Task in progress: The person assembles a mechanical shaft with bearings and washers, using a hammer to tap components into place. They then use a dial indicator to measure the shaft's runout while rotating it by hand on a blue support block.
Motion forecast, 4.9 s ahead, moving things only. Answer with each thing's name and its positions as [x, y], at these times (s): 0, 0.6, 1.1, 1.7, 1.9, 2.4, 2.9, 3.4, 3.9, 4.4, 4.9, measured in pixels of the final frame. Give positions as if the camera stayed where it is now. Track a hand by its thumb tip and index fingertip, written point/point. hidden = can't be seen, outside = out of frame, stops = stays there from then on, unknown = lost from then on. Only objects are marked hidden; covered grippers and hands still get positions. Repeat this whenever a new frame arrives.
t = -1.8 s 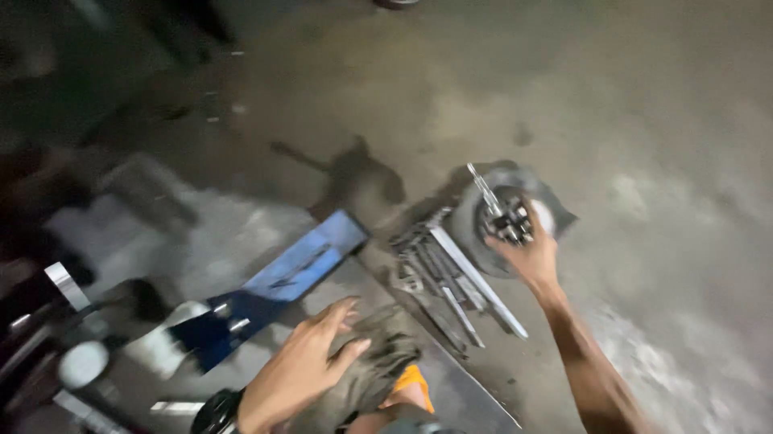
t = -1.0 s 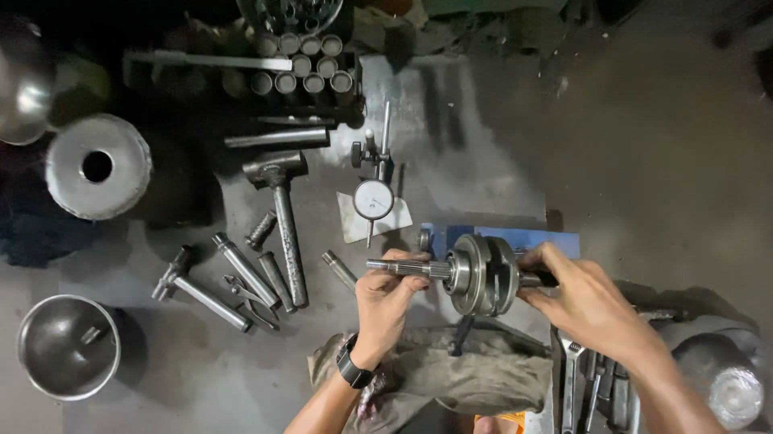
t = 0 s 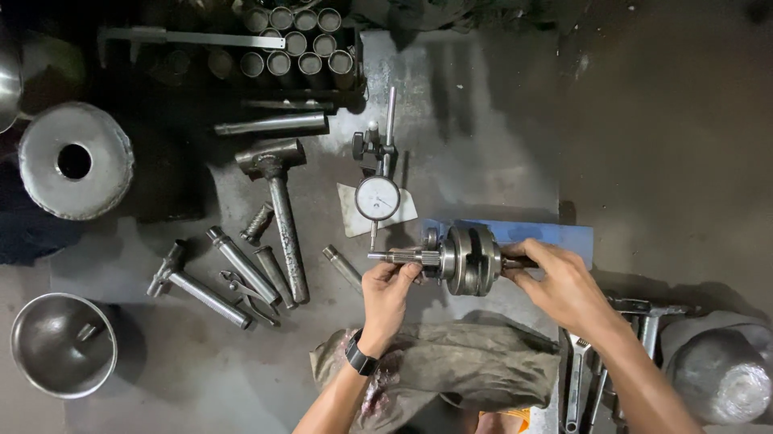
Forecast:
left hand: [415, 266]/[419, 264] [429, 276]/[412, 242] [451, 286]/[427, 245] [451, 287]/[428, 245] [450, 287]/[426, 247] [450, 287]/[427, 246] [449, 286]/[427, 243] stops
right hand: [513, 273]/[511, 253] [540, 270]/[535, 257] [542, 263]/[532, 281] [532, 284]/[532, 268] [538, 270]/[532, 278] [531, 287]/[531, 267] [535, 274]/[534, 278] [535, 267]/[526, 256] [529, 270]/[524, 271] [531, 262]/[521, 258] [523, 272]/[520, 267]

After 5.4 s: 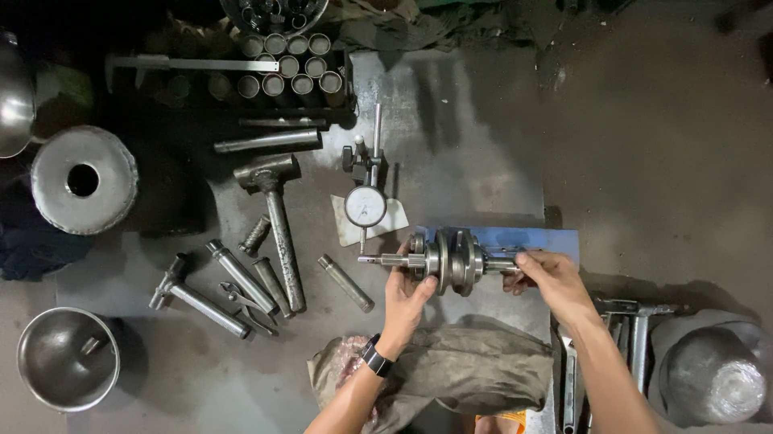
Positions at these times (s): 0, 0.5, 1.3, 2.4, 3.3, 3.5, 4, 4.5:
right hand: [516, 258]/[510, 269] [511, 267]/[505, 260] [517, 272]/[514, 267] [521, 272]/[518, 271] [524, 258]/[515, 268] [519, 265]/[515, 271] [510, 277]/[509, 253] [516, 269]/[511, 272]

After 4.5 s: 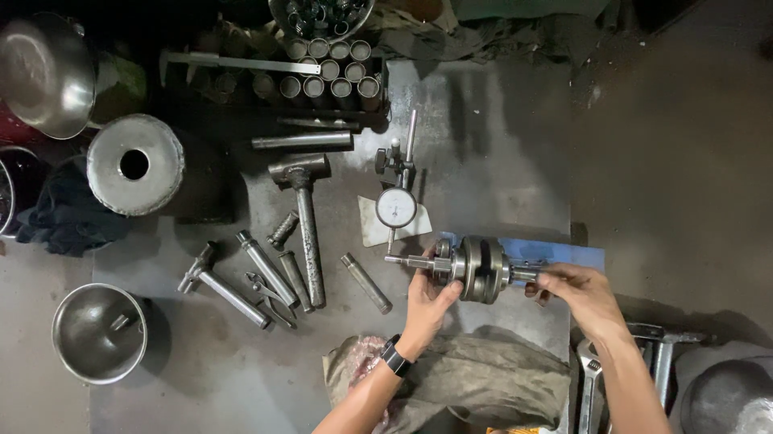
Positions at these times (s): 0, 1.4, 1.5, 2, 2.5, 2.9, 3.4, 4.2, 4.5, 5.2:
steel crankshaft assembly with bearings: [481, 269] [481, 271] [480, 271] [482, 270] [477, 263] [490, 266] [501, 274] stops
left hand: [459, 284]/[440, 245] [458, 286]/[437, 247] [458, 286]/[437, 248] [422, 277]/[407, 240] [378, 177]/[381, 138] [400, 178]/[391, 135] [405, 183]/[393, 137] stops
right hand: [541, 277]/[535, 280] [548, 268]/[537, 282] [543, 272]/[536, 286] [561, 267]/[543, 267] [596, 242]/[562, 248] [585, 236]/[556, 245] [583, 251]/[566, 266] [561, 279]/[559, 276] [554, 277]/[555, 262] [558, 285]/[558, 271]

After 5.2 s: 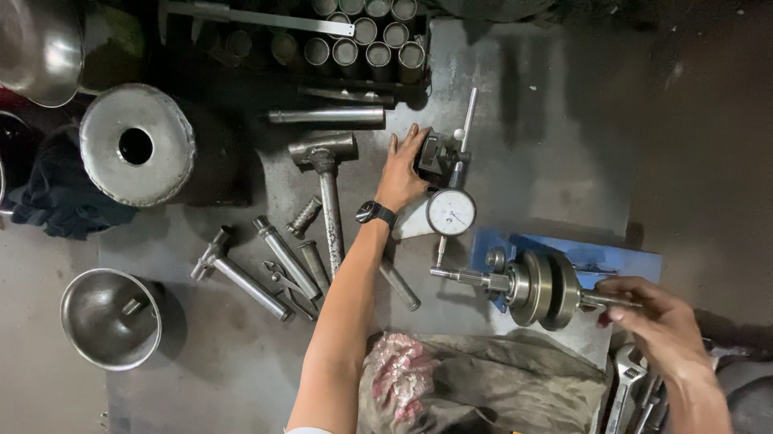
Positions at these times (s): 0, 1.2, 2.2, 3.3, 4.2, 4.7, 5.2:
steel crankshaft assembly with bearings: [541, 289] [517, 282] outside [135, 282] [139, 281] [154, 310] [226, 375]
large metal hammer: [329, 194] [329, 194] [329, 194] [288, 225] [108, 310] [124, 304] [329, 243]
left hand: [436, 182]/[429, 128] [445, 283]/[443, 264] [376, 428]/[406, 408] [102, 297]/[124, 305] [100, 291]/[134, 289] [114, 313]/[146, 308] [194, 397]/[223, 397]
right hand: [610, 310]/[608, 290] [577, 271]/[572, 233] outside/[455, 353] [268, 198]/[276, 204] [77, 290]/[89, 273] [104, 279]/[114, 272] [327, 233]/[334, 198]

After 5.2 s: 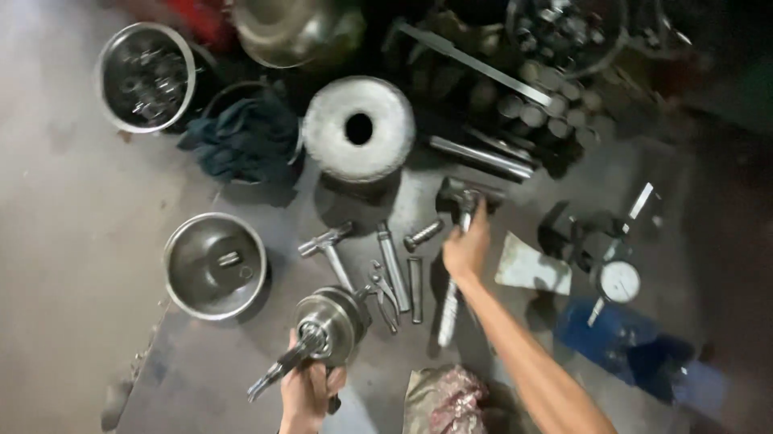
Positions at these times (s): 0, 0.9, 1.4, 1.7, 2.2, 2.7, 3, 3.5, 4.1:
steel crankshaft assembly with bearings: [326, 329] outside outside [723, 356] [668, 332] [666, 329] [666, 332] [652, 342] [655, 339]
large metal hammer: [464, 235] [438, 207] stops
left hand: [292, 340]/[320, 350] outside [717, 364]/[730, 356] [650, 343]/[656, 330] [609, 321]/[613, 317] [602, 315]/[603, 313] [618, 322]/[606, 303] [658, 349]/[616, 290] [667, 344]/[621, 288]
right hand: [456, 227]/[479, 197] outside outside outside [720, 363]/[725, 340] [727, 362]/[734, 337] [736, 369]/[735, 344] [716, 374]/[703, 387] [707, 385]/[707, 366]

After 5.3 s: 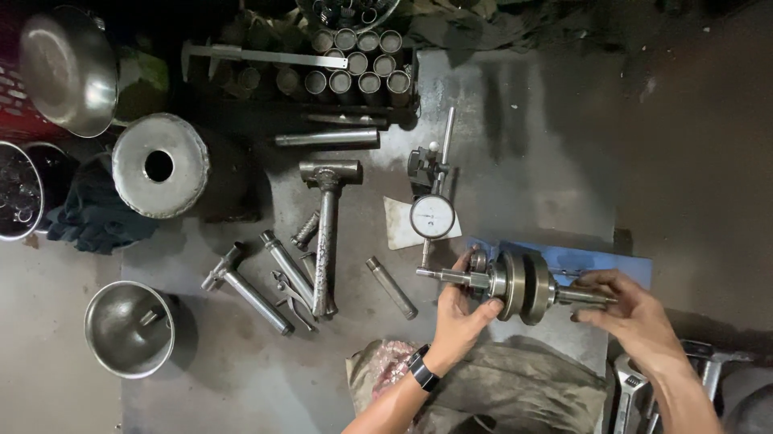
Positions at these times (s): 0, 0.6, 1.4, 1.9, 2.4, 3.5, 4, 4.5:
steel crankshaft assembly with bearings: [521, 286] [525, 281] [530, 289] [531, 295] [580, 320] [601, 327] [553, 303] [550, 299]
left hand: [499, 304]/[473, 250] [490, 300]/[468, 255] [473, 290]/[477, 289] [474, 295]/[478, 279] [430, 319]/[423, 296] [516, 325]/[520, 276] [494, 303]/[495, 296] [492, 299]/[491, 290]
right hand: [583, 310]/[581, 286] [590, 301]/[588, 284] [527, 221]/[516, 218] [528, 237]/[527, 228] [595, 344]/[588, 322] [671, 363]/[667, 319] [633, 335]/[628, 307] [627, 327]/[619, 301]

